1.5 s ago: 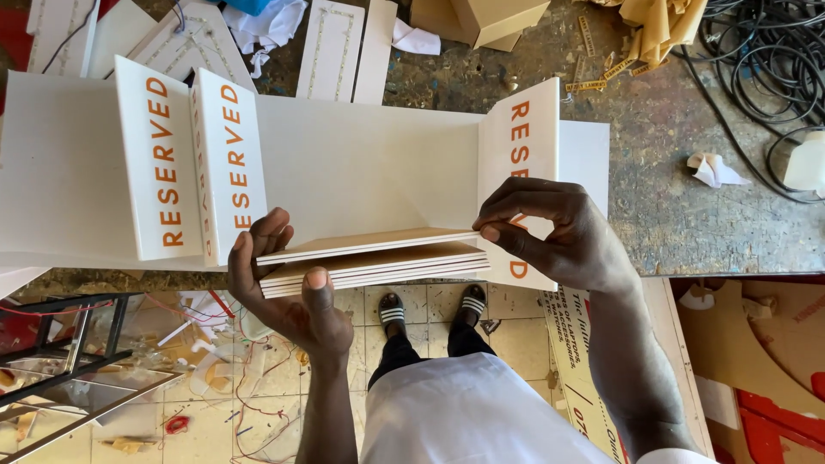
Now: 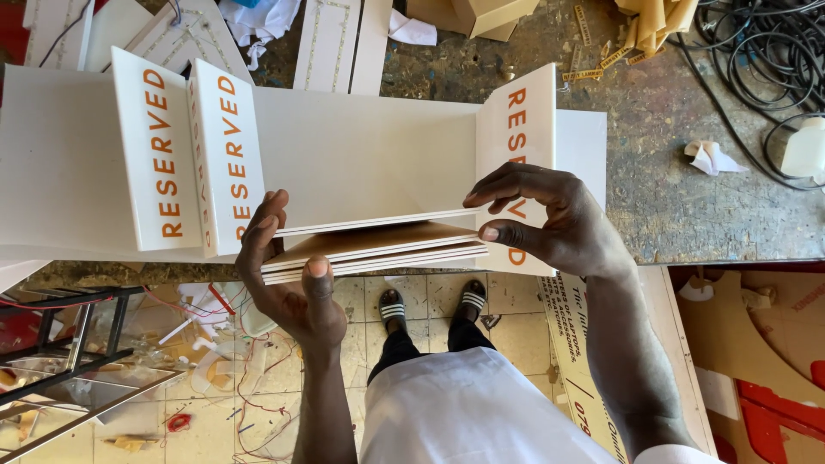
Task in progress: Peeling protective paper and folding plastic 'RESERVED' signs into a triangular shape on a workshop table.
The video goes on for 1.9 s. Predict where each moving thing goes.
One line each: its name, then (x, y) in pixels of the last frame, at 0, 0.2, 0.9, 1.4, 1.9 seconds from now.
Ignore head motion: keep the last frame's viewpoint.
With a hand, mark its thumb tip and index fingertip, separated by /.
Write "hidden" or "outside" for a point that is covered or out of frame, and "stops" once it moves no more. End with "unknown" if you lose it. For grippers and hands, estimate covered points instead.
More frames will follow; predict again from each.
stack of flat white RESERVED sign sheets: (375, 250) (375, 250) (373, 252) (382, 245) (400, 210)
left hand: (317, 264)/(269, 222) (320, 266)/(268, 221) (323, 270)/(267, 224) (335, 264)/(292, 210) (331, 234)/(319, 212)
right hand: (479, 232)/(467, 200) (478, 220)/(469, 199) (480, 241)/(474, 204) (435, 251)/(432, 195) (441, 223)/(434, 226)

